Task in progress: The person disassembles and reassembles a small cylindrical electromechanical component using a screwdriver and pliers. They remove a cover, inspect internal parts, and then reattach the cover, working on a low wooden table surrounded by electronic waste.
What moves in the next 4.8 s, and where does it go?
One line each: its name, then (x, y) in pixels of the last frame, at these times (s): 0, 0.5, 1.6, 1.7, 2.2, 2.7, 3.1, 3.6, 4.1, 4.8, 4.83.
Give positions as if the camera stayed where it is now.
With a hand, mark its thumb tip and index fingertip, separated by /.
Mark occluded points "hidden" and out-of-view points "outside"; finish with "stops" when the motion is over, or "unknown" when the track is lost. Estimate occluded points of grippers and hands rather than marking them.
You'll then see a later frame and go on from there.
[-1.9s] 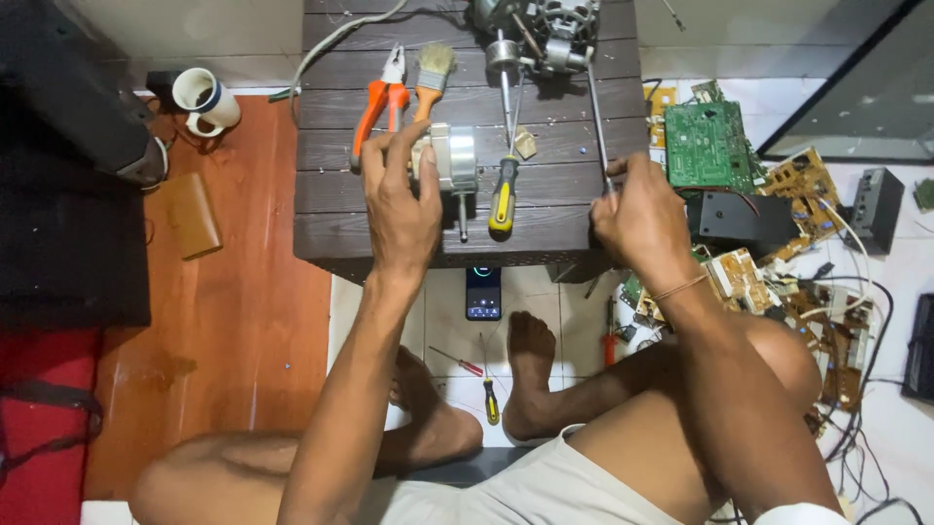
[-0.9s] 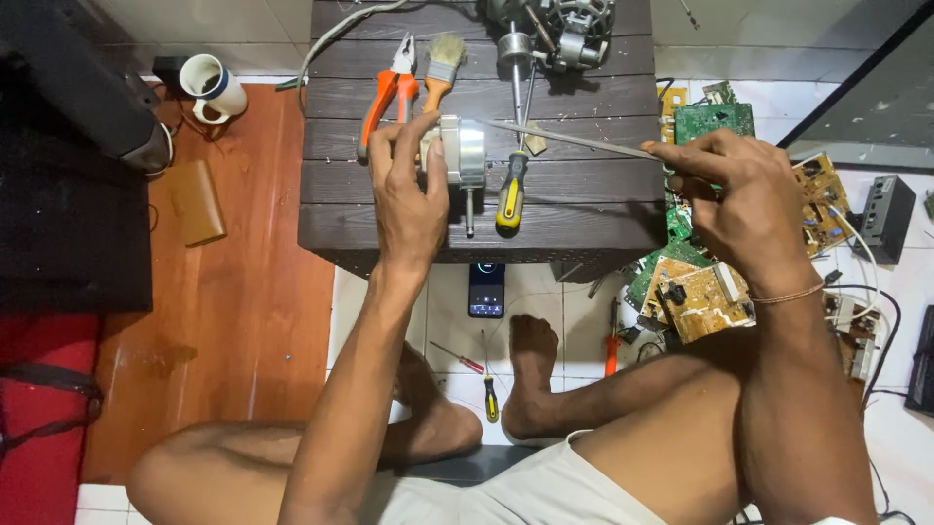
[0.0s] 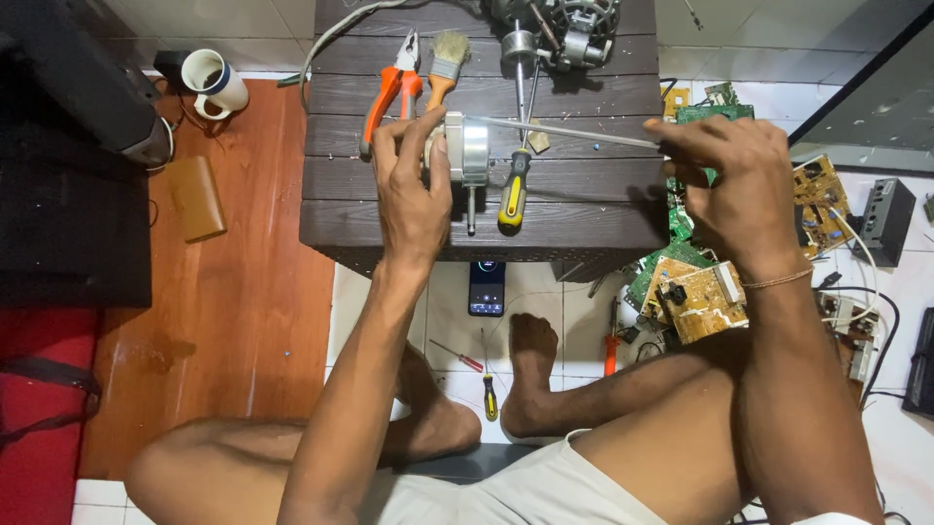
long brown-handled screwdriver: (628, 141) (623, 136) (628, 131) (629, 133) (630, 119) (634, 121) (635, 127) (632, 126) (627, 136) (629, 127) (628, 128)
right hand: (666, 166)/(652, 130) (683, 151)/(693, 107) (768, 108)/(758, 145) (751, 116)/(751, 142) (753, 138)/(756, 91) (751, 132)/(765, 96) (753, 132)/(763, 91) (763, 117)/(758, 129) (738, 148)/(728, 158) (724, 152)/(743, 125) (720, 157)/(738, 127)

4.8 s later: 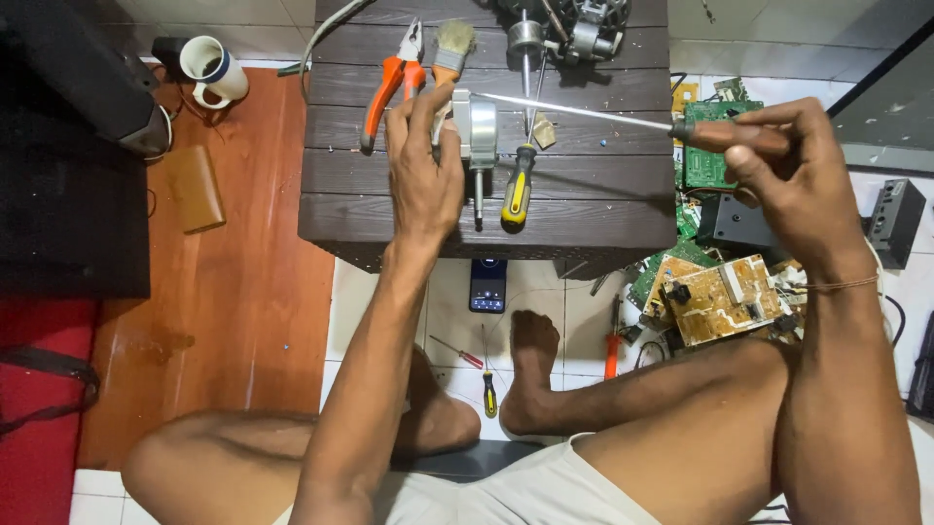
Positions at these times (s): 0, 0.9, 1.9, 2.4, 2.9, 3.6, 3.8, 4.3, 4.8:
long brown-handled screwdriver: (636, 121) (637, 140) (645, 141) (634, 155) (640, 143) (681, 160) (664, 167) (627, 169) (622, 163)
left hand: (450, 128)/(450, 87) (495, 154)/(451, 100) (501, 165)/(458, 104) (499, 163)/(456, 106) (500, 164)/(457, 104) (498, 159)/(428, 93) (491, 154)/(415, 96) (498, 153)/(423, 95) (495, 152)/(432, 99)
right hand: (731, 151)/(750, 120) (709, 179)/(720, 142) (713, 175)/(735, 136) (702, 183)/(715, 162) (714, 175)/(733, 143) (740, 202)/(749, 172) (718, 218)/(725, 184) (654, 212)/(668, 179) (621, 207)/(654, 179)

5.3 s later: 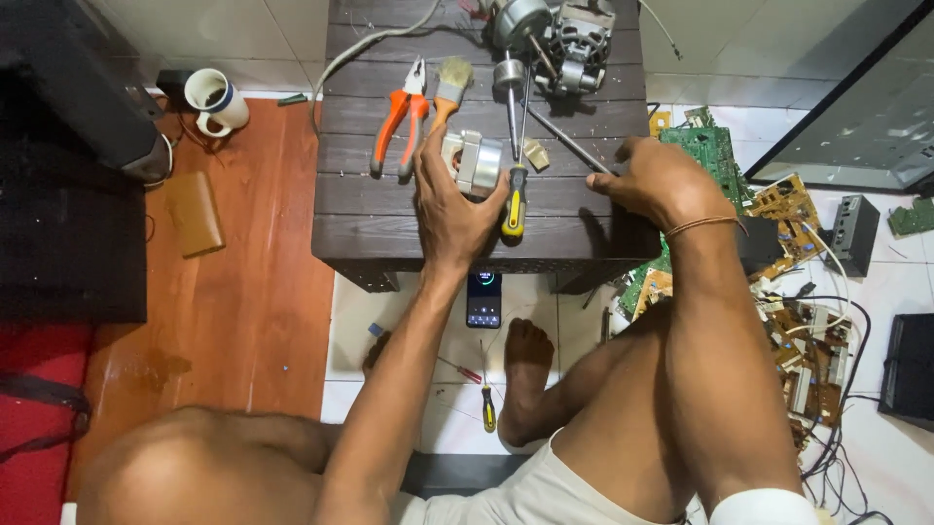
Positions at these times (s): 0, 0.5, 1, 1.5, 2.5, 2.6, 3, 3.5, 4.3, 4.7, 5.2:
small silver cylindrical motor: (473, 162) (471, 162) (460, 167) (441, 168) (436, 172) (437, 172) (441, 174) (457, 181) (427, 169) (440, 160) (463, 140)
left hand: (503, 177)/(447, 127) (503, 171)/(444, 134) (444, 147)/(453, 138) (401, 152)/(434, 135) (400, 156)/(433, 148) (400, 157)/(431, 144) (407, 160)/(438, 147) (449, 178)/(446, 149) (474, 180)/(394, 141) (470, 182)/(407, 134) (450, 183)/(423, 153)
right hand: (596, 181)/(624, 165) (582, 169)/(602, 153) (544, 155)/(546, 148) (522, 139)/(523, 133) (564, 101)/(555, 101) (564, 102)/(556, 102) (573, 100)/(563, 105) (562, 103)/(555, 103) (438, 133)/(454, 171) (454, 131)/(453, 141) (485, 97)/(469, 122)

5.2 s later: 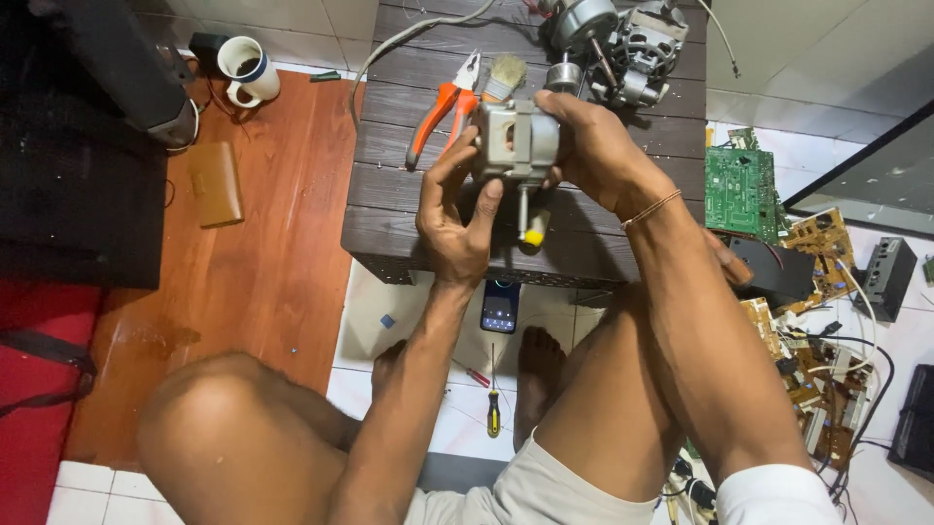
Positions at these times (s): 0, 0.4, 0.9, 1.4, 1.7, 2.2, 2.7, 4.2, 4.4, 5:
small silver cylindrical motor: (518, 141) (518, 140) (512, 146) (509, 159) (506, 160) (517, 166) (525, 165) (541, 179) stops
large yellow and black screwdriver: (539, 222) (539, 222) (539, 222) (539, 222) (539, 222) (539, 222) (539, 222) (539, 222) (539, 222) (606, 211)
left hand: (500, 188)/(475, 152) (515, 189)/(473, 150) (533, 200)/(464, 124) (554, 200)/(468, 110) (547, 186)/(472, 108) (550, 195)/(485, 115) (543, 200)/(501, 123) (485, 496)/(461, 495) (547, 264)/(528, 268) (625, 267)/(583, 223)
right hand: (546, 96)/(522, 121) (549, 89)/(529, 107) (543, 100)/(518, 113) (533, 113)/(519, 132) (542, 106)/(523, 141) (579, 132)/(563, 141) (626, 146)/(617, 139) (574, 150)/(601, 162) (568, 162)/(594, 164) (587, 183)/(597, 201)

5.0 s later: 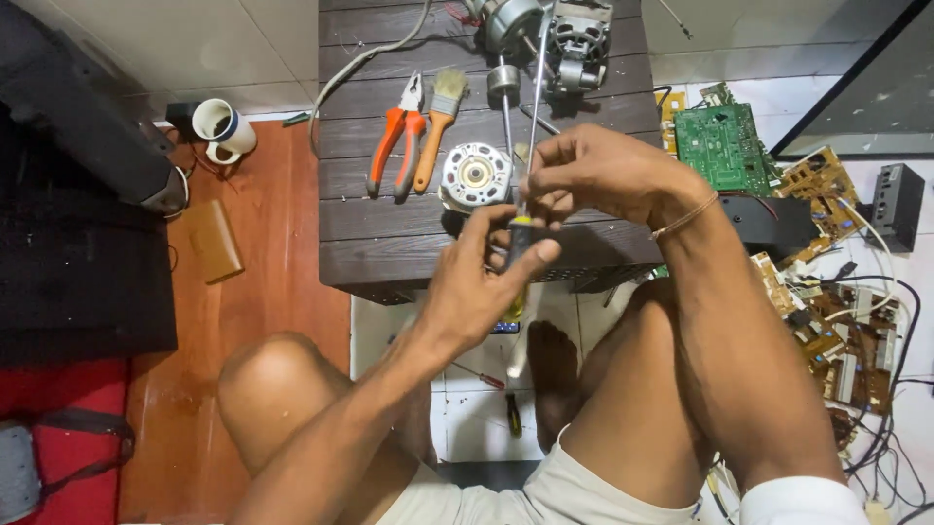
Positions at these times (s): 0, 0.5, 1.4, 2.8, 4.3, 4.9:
small silver cylindrical motor: (476, 178) (472, 180) (467, 166) (481, 176) (528, 116) (486, 170)
large yellow and black screwdriver: (524, 204) (414, 163) (412, 175) (344, 263) (418, 202) (452, 135)
left hand: (551, 254)/(518, 218) (478, 192)/(426, 166) (433, 168)/(444, 182) (338, 295)/(324, 265) (413, 236)/(404, 204) (487, 195)/(445, 148)
right hand: (514, 179)/(529, 194) (495, 144)/(508, 180) (473, 118)/(467, 109) (483, 127)/(463, 131) (557, 78)/(539, 71) (502, 134)/(508, 151)

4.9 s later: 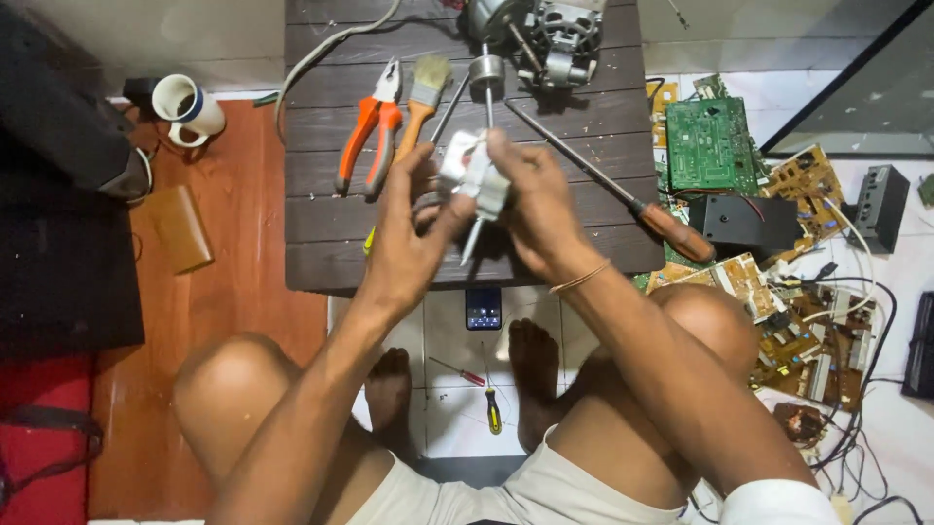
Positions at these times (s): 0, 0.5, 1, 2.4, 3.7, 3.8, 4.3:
small silver cylindrical motor: (477, 174) (458, 186) (461, 187) (473, 182) stops
long brown-handled screwdriver: (613, 187) (613, 187) (643, 201) (640, 242) stops
left hand: (477, 203)/(433, 147) (473, 218)/(426, 147) (492, 222)/(445, 152) (496, 198)/(473, 145) stops
right hand: (497, 134)/(502, 151) (569, 167)/(587, 145) (672, 237)/(681, 227) (684, 293)/(681, 248) (682, 289)/(677, 246) (686, 285)/(682, 242) (681, 289)/(675, 247)

